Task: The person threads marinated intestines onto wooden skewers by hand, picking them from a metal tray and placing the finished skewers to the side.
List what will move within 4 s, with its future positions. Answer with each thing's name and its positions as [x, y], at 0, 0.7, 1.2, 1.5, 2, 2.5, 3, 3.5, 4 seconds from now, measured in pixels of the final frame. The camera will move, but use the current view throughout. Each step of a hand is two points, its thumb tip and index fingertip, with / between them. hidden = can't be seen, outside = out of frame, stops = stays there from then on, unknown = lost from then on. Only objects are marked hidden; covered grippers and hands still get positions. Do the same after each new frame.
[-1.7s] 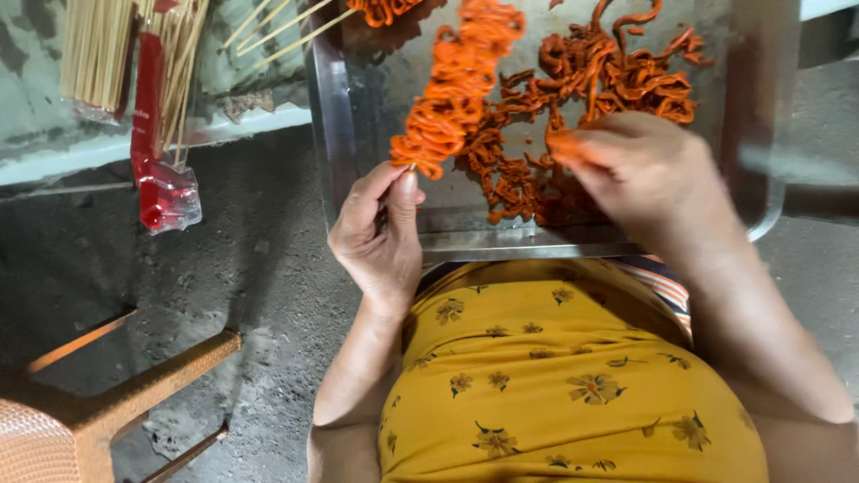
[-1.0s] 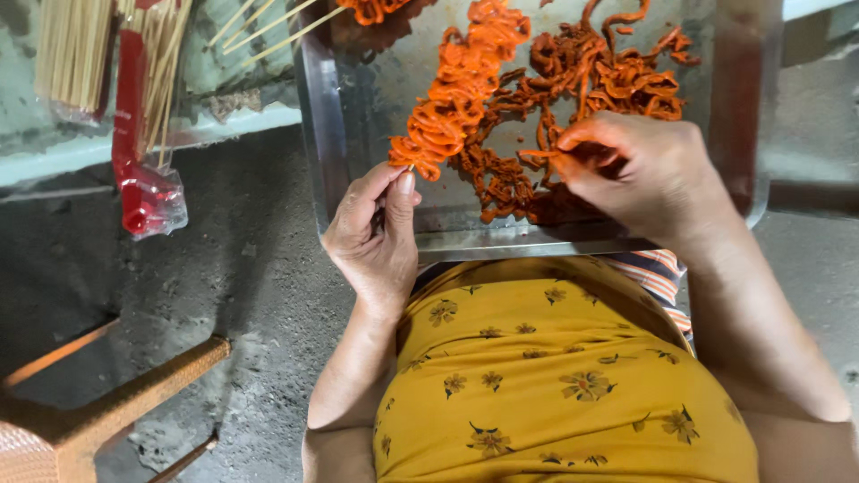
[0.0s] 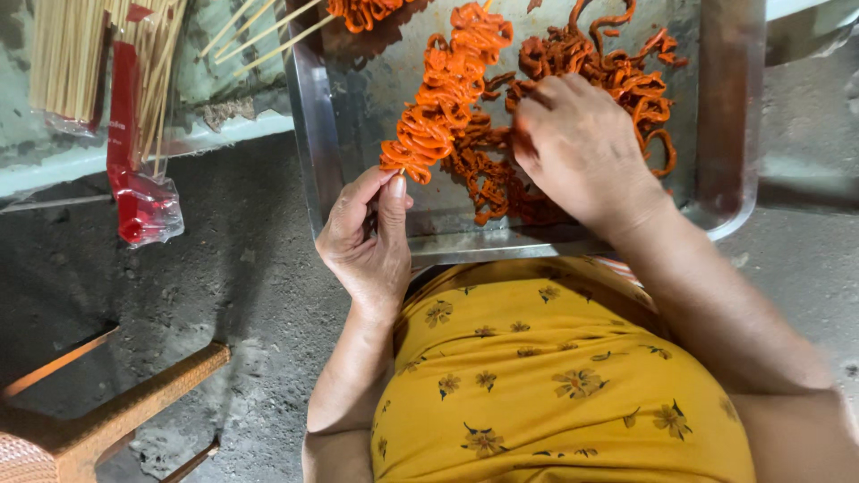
wooden skewer threaded with orange intestines: [443, 94] [436, 104] [442, 104] [439, 108] [433, 117] [439, 117] [449, 120] [486, 142] [528, 159]
left hand: [400, 185]/[389, 170] [398, 185]/[390, 169] [402, 188]/[394, 173] [401, 190]/[393, 175] [399, 191]/[392, 177] [403, 189]/[396, 175] [408, 191]/[402, 176] [430, 202]/[424, 187] [454, 214]/[446, 199]
right hand: [504, 134]/[513, 120] [592, 151]/[587, 132] [577, 113]/[572, 92] [542, 99]/[549, 78] [633, 60]/[618, 42] [599, 103]/[602, 53] [642, 121]/[629, 60] [671, 88]/[659, 55] [648, 67]/[629, 46]

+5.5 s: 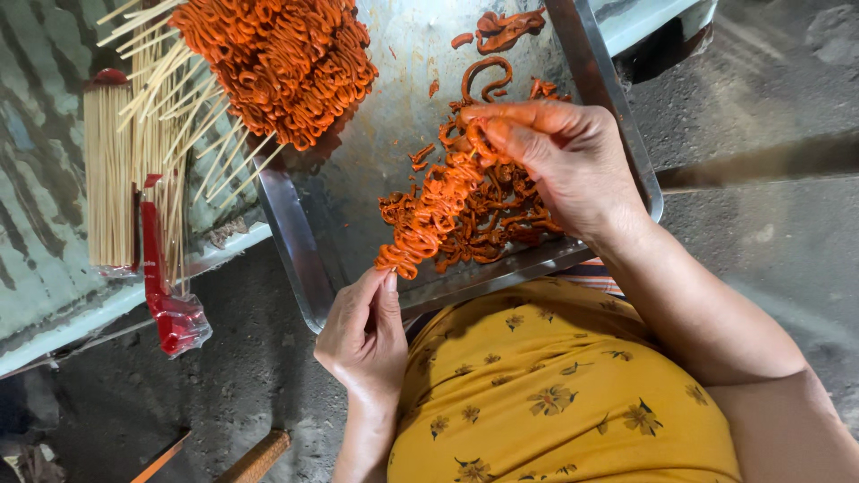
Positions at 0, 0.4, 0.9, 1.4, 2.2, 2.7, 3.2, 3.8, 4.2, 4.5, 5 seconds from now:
marinated intestine strand: [479, 137] [469, 140] [469, 145] [460, 140] [487, 141] [487, 141] [487, 147] [467, 148] [469, 154] [472, 161] [473, 147]
right hand: [496, 135]/[484, 112] [485, 149]/[483, 127] [497, 151]/[490, 128] [519, 143]/[502, 148] [512, 147]/[509, 131] [515, 138]/[509, 128] [515, 148]/[510, 134] [483, 144]/[467, 124] [484, 151]/[463, 131] [488, 157]/[463, 137] [504, 136]/[489, 125]

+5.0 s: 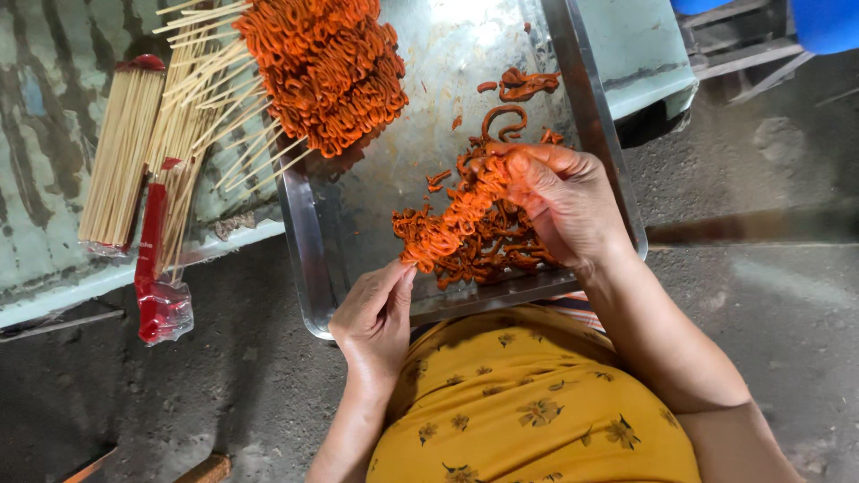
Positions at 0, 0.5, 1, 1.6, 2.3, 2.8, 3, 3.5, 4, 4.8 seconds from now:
wooden skewer threaded with orange intestines: [459, 217] [463, 217] [465, 217] [466, 207] [465, 191] [478, 176] [480, 172] [478, 161] [466, 158] [396, 132]
left hand: [409, 272]/[402, 257] [412, 274]/[406, 261] [413, 276]/[405, 259] [420, 271]/[411, 260] [420, 254]/[414, 242] [422, 253]/[416, 242] [422, 252]/[416, 241] [422, 249]/[416, 238] [412, 248]/[410, 233] [372, 236]/[377, 222]
right hand: [524, 163]/[511, 153] [531, 159]/[516, 158] [525, 163]/[514, 158] [507, 186]/[504, 157] [505, 171]/[513, 165] [477, 165]/[475, 142] [453, 192]/[451, 156] [450, 225]/[443, 182] [472, 235]/[474, 192] [535, 250]/[534, 226]

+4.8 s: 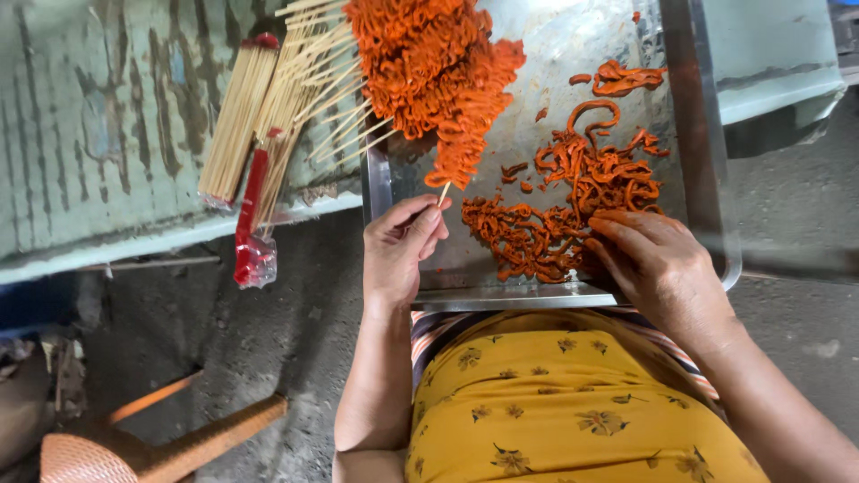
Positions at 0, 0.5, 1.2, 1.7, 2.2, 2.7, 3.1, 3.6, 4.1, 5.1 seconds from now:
wooden skewer threaded with orange intestines: [472, 114] [509, 131] [539, 142] [422, 53] [418, 47] [419, 48] [419, 39] [484, 122] [526, 159] [397, 60]
left hand: [434, 213]/[441, 200] [452, 220]/[458, 207] [463, 231]/[462, 214] [334, 107]/[338, 105] [345, 97]/[343, 84] [341, 98]/[339, 85] [340, 92]/[338, 84] [389, 170]/[390, 160] [426, 194]/[426, 182] [310, 106]/[311, 91]
right hand: [598, 248]/[601, 223] [591, 243]/[594, 215] [599, 250]/[602, 227] [598, 247]/[598, 220] [595, 238]/[595, 210] [595, 241]/[596, 216] [591, 241]/[595, 218] [624, 175]/[636, 105] [576, 155]/[581, 112] [583, 249]/[580, 222]

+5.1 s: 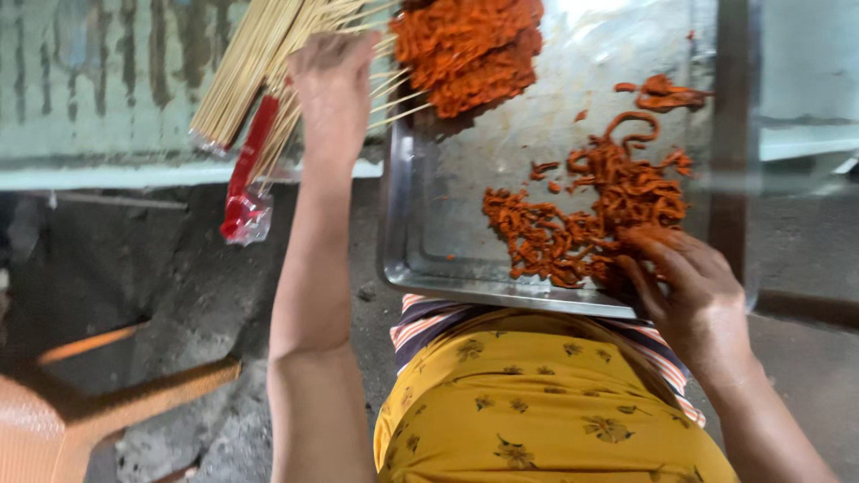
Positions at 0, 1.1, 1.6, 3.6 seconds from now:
wooden skewer threaded with orange intestines: [463, 27] outside outside hidden
bare wooden skewer: hidden hidden [295, 47] [461, 122]
left hand: [367, 55]/[373, 38] [323, 77]/[317, 80] [297, 60]/[292, 57] [428, 205]/[428, 188]

